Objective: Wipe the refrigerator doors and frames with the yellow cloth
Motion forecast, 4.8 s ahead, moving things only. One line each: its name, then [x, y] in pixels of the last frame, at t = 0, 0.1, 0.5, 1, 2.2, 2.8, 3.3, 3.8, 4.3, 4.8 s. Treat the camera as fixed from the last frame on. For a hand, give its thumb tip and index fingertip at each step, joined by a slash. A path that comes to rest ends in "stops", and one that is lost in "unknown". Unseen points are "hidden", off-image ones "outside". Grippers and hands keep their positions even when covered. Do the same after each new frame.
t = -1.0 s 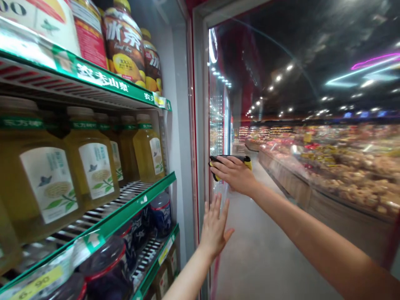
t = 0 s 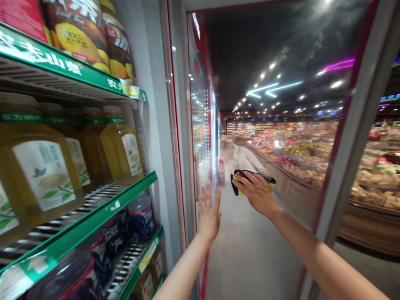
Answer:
yellow and black cloth: [251, 182] [252, 172] [237, 180] [215, 185] [214, 194] [209, 195] [208, 187] [210, 197] [223, 208] [244, 201]
left hand: [216, 212]/[220, 189] [216, 212]/[220, 188] [201, 210]/[210, 190] [186, 224]/[199, 200] [191, 223]/[195, 205] [184, 228]/[191, 207] [188, 226]/[190, 206] [188, 220]/[187, 202] [199, 215]/[200, 198] [216, 205]/[217, 190]
right hand: [245, 183]/[232, 178] [244, 177]/[231, 170] [231, 181]/[219, 174] [210, 190]/[199, 184] [207, 200]/[198, 197] [201, 201]/[192, 194] [202, 194]/[192, 186] [202, 203]/[193, 196] [219, 212]/[208, 205] [240, 204]/[228, 196]

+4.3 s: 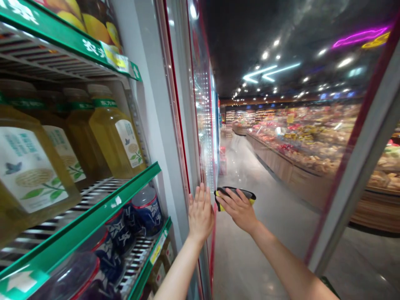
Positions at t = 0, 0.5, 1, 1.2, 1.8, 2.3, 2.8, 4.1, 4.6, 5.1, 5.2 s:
yellow and black cloth: [234, 197] [256, 189] [276, 190] [316, 171] [330, 166] [343, 155] [346, 152] [318, 210] [317, 212] [303, 211] [303, 200]
left hand: [207, 206]/[208, 188] [225, 194]/[227, 178] [242, 190]/[246, 173] [249, 189]/[255, 173] [275, 189]/[287, 173] [291, 191]/[306, 175] [298, 191]/[314, 176] [272, 209]/[282, 193] [260, 215]/[268, 199] [240, 219]/[249, 203] [236, 220]/[245, 205]
right hand: [229, 201]/[217, 195] [252, 193]/[239, 185] [274, 193]/[263, 183] [302, 181]/[306, 165] [319, 175]/[331, 160] [336, 170]/[343, 150] [339, 168]/[347, 148] [314, 216]/[326, 201] [312, 222]/[313, 201] [297, 219]/[294, 200] [293, 212]/[295, 193]

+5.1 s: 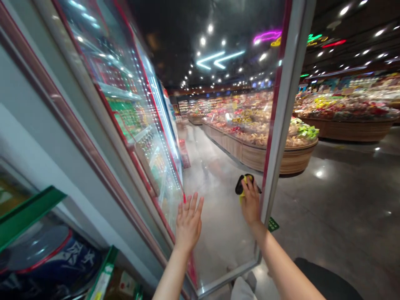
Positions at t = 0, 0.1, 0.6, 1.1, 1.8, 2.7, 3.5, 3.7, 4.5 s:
yellow and black cloth: [246, 186] [245, 177] [229, 181] [213, 190] [187, 219] [172, 208] [189, 238] [207, 213] [228, 212]
left hand: [198, 215]/[203, 197] [195, 218]/[199, 200] [181, 226]/[187, 207] [170, 244]/[178, 220] [163, 263]/[164, 234] [153, 279]/[147, 248] [161, 263]/[161, 238] [168, 254]/[169, 231] [203, 232]/[215, 216]
right hand: [244, 194]/[239, 179] [240, 189]/[238, 173] [225, 191]/[218, 179] [209, 201]/[198, 192] [179, 231]/[167, 228] [165, 222]/[152, 218] [184, 250]/[178, 250] [201, 227]/[191, 225] [229, 219]/[220, 217]

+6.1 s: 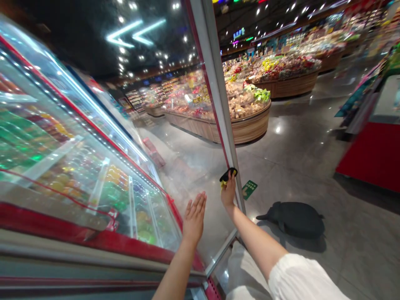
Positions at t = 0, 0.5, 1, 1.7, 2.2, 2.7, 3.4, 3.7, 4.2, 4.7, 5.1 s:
yellow and black cloth: [227, 178] [218, 179] [211, 181] [210, 180] [222, 189] [218, 197] [200, 188] [202, 199] [201, 203] [189, 217] [176, 232]
left hand: [198, 214]/[206, 197] [193, 208]/[200, 192] [189, 201]/[193, 184] [195, 198]/[198, 187] [200, 203]/[206, 193] [201, 205]/[205, 195] [190, 236]/[182, 231] [187, 238]/[182, 232] [189, 238]/[182, 231] [186, 245]/[182, 241] [185, 250]/[175, 249]

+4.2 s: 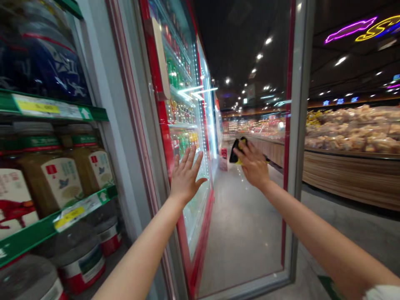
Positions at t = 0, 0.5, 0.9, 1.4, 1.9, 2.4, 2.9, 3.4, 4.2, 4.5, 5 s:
yellow and black cloth: [243, 152] [219, 145] [197, 131] [180, 130] [178, 128] [184, 157] [186, 147] [190, 143] [232, 172] [244, 164] [221, 189]
left hand: [204, 180]/[203, 153] [196, 182]/[196, 157] [191, 184]/[184, 157] [194, 199]/[189, 170] [213, 233]/[212, 195] [214, 228]/[211, 193] [198, 229]/[199, 201] [195, 229]/[196, 203] [196, 228]/[197, 202] [198, 202]/[196, 173] [192, 193]/[199, 159]
right hand: [243, 162]/[232, 149] [219, 152]/[204, 145] [192, 141]/[176, 130] [173, 140]/[157, 132] [172, 138]/[153, 131] [181, 164]/[164, 163] [186, 156]/[169, 152] [190, 153]/[174, 145] [235, 180]/[221, 169] [244, 176]/[235, 159] [220, 196]/[209, 185]

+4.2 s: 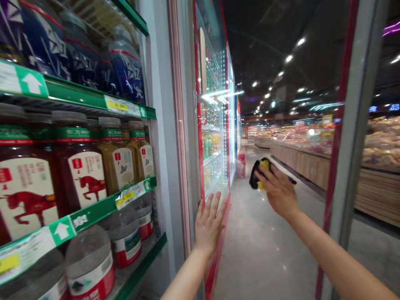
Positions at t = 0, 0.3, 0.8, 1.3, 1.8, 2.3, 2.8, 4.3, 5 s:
yellow and black cloth: [267, 174] [281, 167] [253, 190] [248, 178] [278, 177] [289, 172] [284, 160] [308, 186] [275, 213]
left hand: [223, 225]/[227, 199] [227, 200]/[231, 171] [222, 190]/[233, 157] [222, 189]/[233, 158] [223, 187]/[235, 156] [245, 192]/[263, 165] [245, 190]/[266, 164] [246, 189]/[266, 165] [246, 193]/[262, 166]
right hand: [270, 182]/[254, 169] [279, 179]/[271, 160] [251, 197]/[241, 185] [248, 185]/[236, 172] [283, 188]/[271, 170] [288, 186]/[280, 166] [284, 173]/[276, 157] [303, 193]/[314, 177] [275, 222]/[267, 204]

